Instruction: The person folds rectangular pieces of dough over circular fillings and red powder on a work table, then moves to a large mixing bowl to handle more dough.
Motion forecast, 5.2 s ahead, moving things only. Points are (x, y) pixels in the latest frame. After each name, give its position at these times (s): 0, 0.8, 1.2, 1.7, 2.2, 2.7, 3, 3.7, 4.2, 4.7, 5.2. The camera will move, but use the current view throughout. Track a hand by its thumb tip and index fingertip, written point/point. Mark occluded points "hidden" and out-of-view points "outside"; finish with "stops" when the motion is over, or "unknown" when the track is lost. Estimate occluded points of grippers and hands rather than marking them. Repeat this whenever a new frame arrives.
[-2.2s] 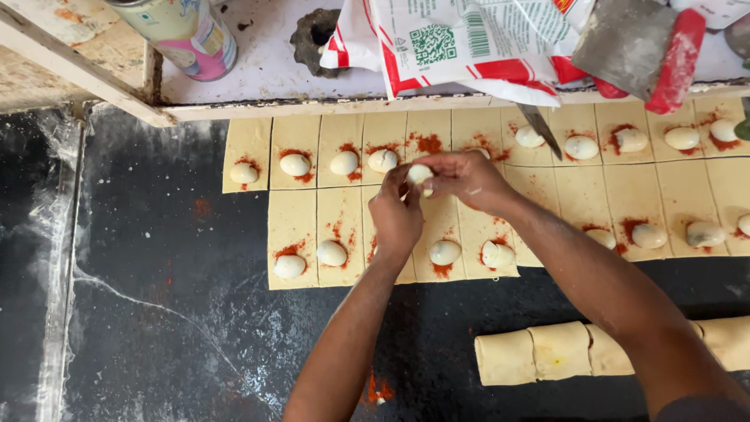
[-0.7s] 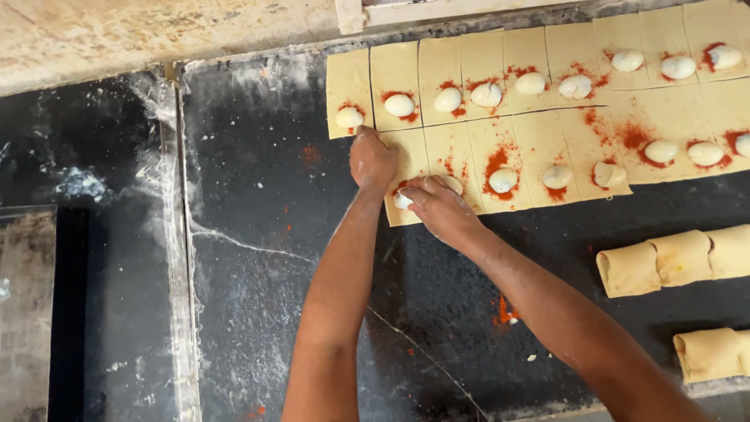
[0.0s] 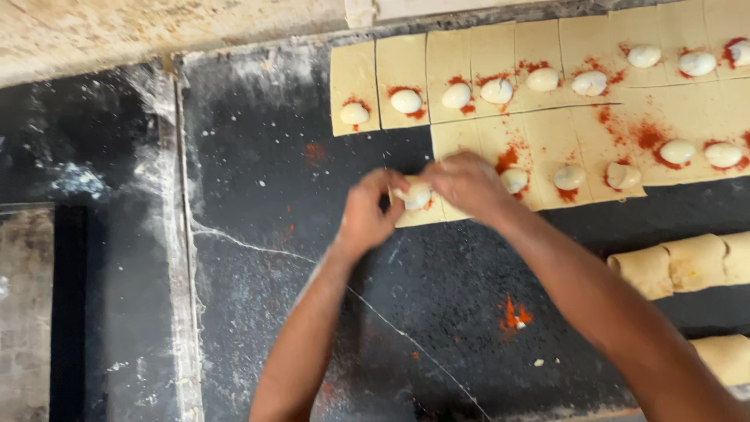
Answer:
rectangular dough piece: (452, 141) (452, 141) (457, 154) (454, 165) (458, 171) (459, 188) (455, 188) (467, 179) stops
rectangular dough piece: (402, 80) (402, 80) (402, 80) (402, 80) (402, 80) (402, 80) (402, 80) (402, 80) (402, 80) (404, 95) (404, 87)
left hand: (401, 202)/(401, 187) (415, 139)/(406, 135) (443, 131)/(425, 130) (437, 134)/(425, 120) (449, 144)/(448, 135) (451, 212)/(460, 197) (425, 198)/(422, 167) (350, 136)/(342, 119) (345, 113)/(333, 104) (354, 135)/(354, 117) (401, 99)/(389, 91)
right hand: (432, 181)/(423, 176) (448, 203)/(441, 182) (456, 203)/(446, 180) (465, 162)/(463, 138) (464, 152)/(456, 116) (475, 212)/(466, 206) (469, 196)/(467, 178) (370, 90)/(368, 71) (343, 64)/(349, 51) (386, 55)/(385, 42) (417, 87)/(420, 77)

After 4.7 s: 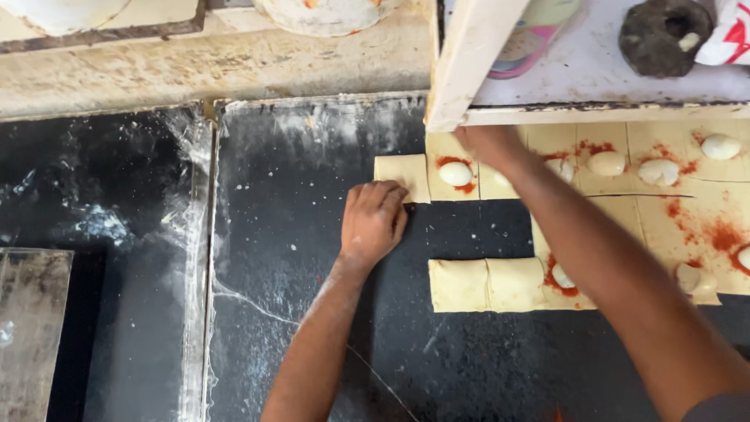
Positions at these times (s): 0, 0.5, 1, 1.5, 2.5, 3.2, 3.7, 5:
rectangular dough piece: (558, 275) (558, 275) (558, 275) (558, 275) (558, 275) (588, 235) (596, 251) (618, 266)
rectangular dough piece: (452, 166) (459, 163) (478, 158) stops
rectangular dough piece: (498, 185) (498, 185) (514, 161) (529, 162) (510, 160) stops
rectangular dough piece: (553, 150) (553, 150) (553, 150) (553, 150) (559, 165) (553, 161) stops
boiled egg half: (562, 275) (562, 275) (562, 275) (562, 275) (562, 275) (562, 258) (556, 263) (556, 263)
left hand: (399, 211)/(403, 194) (455, 179)/(444, 170) (471, 195)/(478, 178) (504, 175)/(485, 135) (531, 207)/(519, 201) (535, 190)/(526, 183) (540, 202)/(529, 187) (555, 246)/(556, 218)
right hand: (442, 127)/(442, 112) (470, 164)/(474, 152) (527, 98)/(528, 83) (529, 191)/(532, 178) (558, 209)/(562, 197) (563, 273)/(561, 248) (588, 235)/(592, 220) (571, 249)/(573, 238)

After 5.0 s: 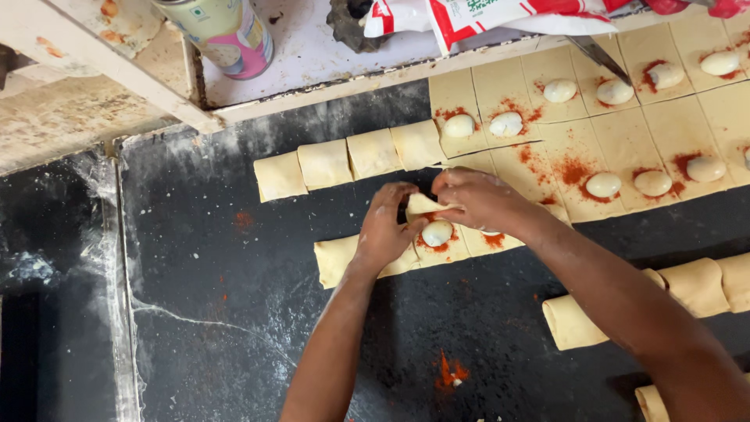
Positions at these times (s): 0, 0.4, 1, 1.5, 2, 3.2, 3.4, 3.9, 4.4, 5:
rectangular dough piece: (434, 223) (438, 243) (451, 225) stops
rectangular dough piece: (483, 237) (483, 237) (483, 237) (483, 237) (475, 191) (485, 213) (491, 224) (503, 222) stops
rectangular dough piece: (455, 111) (455, 111) (455, 111) (455, 111) (455, 111) (455, 111) (455, 111) (455, 111) (463, 125) (480, 121)
left hand: (422, 217)/(412, 192) (427, 250)/(428, 231) (425, 274)/(434, 259) (448, 253)/(441, 236) (464, 169)/(443, 172) (481, 198)/(478, 188) (479, 230)/(482, 227) (492, 226)/(488, 215) (450, 138)/(445, 114) (471, 166)/(468, 147)
right hand: (441, 217)/(444, 206) (450, 243)/(440, 238) (463, 265)/(460, 249) (495, 234)/(490, 212) (486, 234)/(477, 213) (489, 197)/(487, 188) (499, 230)/(492, 224) (492, 174)/(494, 164) (452, 81)/(452, 66) (513, 143)/(507, 125)

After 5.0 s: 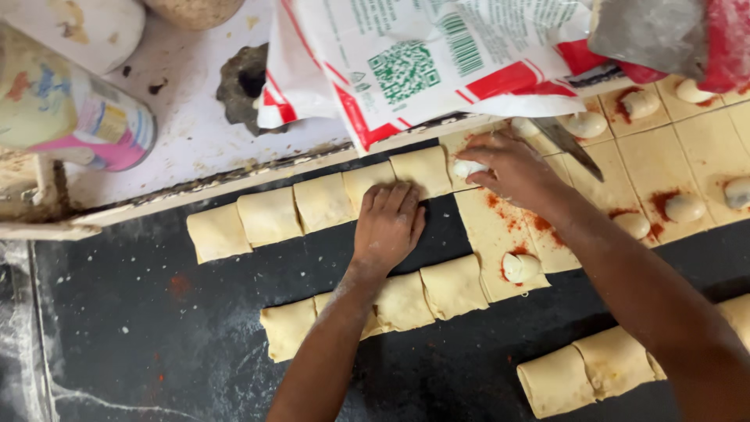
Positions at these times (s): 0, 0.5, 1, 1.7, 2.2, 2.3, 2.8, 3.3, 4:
rectangular dough piece: (499, 240) (499, 240) (499, 240) (499, 240) (485, 218) (486, 225) (479, 214) (498, 239) (512, 254)
rectangular dough piece: (464, 161) (473, 157) (471, 150) (466, 144) stops
rectangular dough piece: (530, 132) (530, 132) (530, 132) (515, 123) (527, 121) stops
boiled egg half: (520, 267) (520, 267) (520, 267) (520, 267) (509, 250) (506, 259) (493, 248) (487, 246) hidden
left hand: (421, 210)/(416, 190) (434, 210)/(426, 191) (443, 201)/(438, 185) (423, 257)/(419, 242) (458, 178)/(451, 186) (463, 186)/(451, 192) (450, 181)/(438, 177) (478, 220)/(471, 206) (489, 270)/(498, 256)
right hand: (467, 178)/(460, 158) (457, 126)/(458, 110) (478, 176)/(477, 163) (514, 92)/(523, 68) (506, 261)/(501, 236) (504, 274)/(494, 248) (496, 255)/(493, 236) (490, 207)/(474, 174) (524, 261)/(513, 255)

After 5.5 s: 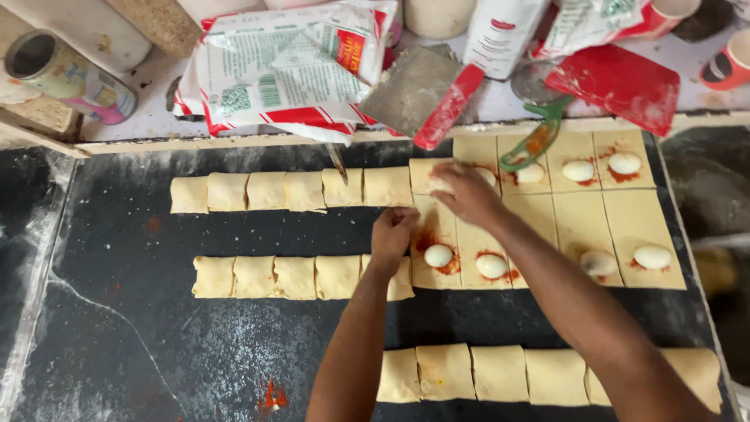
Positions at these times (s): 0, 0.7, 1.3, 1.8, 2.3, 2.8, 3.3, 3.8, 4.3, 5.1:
rectangular dough piece: (436, 243) (430, 241) (434, 247) (434, 245) (435, 256) (438, 257) (446, 254) (454, 252) stops
rectangular dough piece: (482, 249) (482, 249) (482, 249) (482, 249) (482, 249) (482, 249) (482, 249) (492, 238) (495, 237) (498, 256)
rectangular dough piece: (430, 176) (434, 167) (437, 159) stops
rectangular dough piece: (476, 157) (476, 157) (476, 157) (476, 157) (476, 157) (476, 157) (476, 157) (484, 173) stops
left hand: (415, 212)/(413, 209) (421, 216)/(413, 213) (420, 221)/(417, 214) (416, 220)/(407, 209) (424, 243)/(434, 228) (427, 291)/(432, 271) (481, 243)/(481, 232) (473, 202)/(459, 200) (485, 209)/(482, 204) (482, 294)/(489, 276)
right hand: (434, 195)/(434, 176) (432, 177)/(427, 153) (424, 211)/(423, 193) (438, 220)/(443, 209) (443, 248)/(440, 237) (456, 270)/(456, 254) (482, 114)/(484, 107) (494, 201)/(495, 187) (512, 232)/(513, 216) (501, 294)/(507, 271)

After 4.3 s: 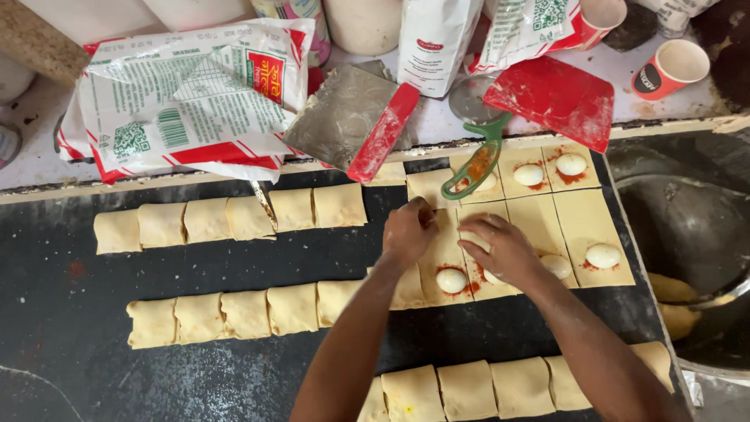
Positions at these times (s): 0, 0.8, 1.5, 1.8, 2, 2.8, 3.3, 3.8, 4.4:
rectangular dough piece: (444, 253) (445, 280) (464, 277) stops
rectangular dough piece: (486, 218) (486, 218) (486, 218) (486, 218) (488, 239) (511, 253) (505, 252) (502, 269) (502, 269)
left hand: (434, 223)/(430, 218) (437, 312)/(442, 293) (462, 283)/(468, 269) (463, 287)/(466, 266) (457, 224)/(447, 222) (495, 248)/(491, 231) (492, 296)/(498, 279) (484, 246)/(478, 232) (422, 194)/(433, 173)
right hand: (460, 246)/(460, 229) (456, 309)/(459, 285) (492, 284)/(490, 262) (494, 283)/(485, 266) (492, 283)/(484, 265) (510, 238)/(503, 211) (510, 283)/(510, 272) (472, 155)/(470, 147) (496, 185)/(499, 172)

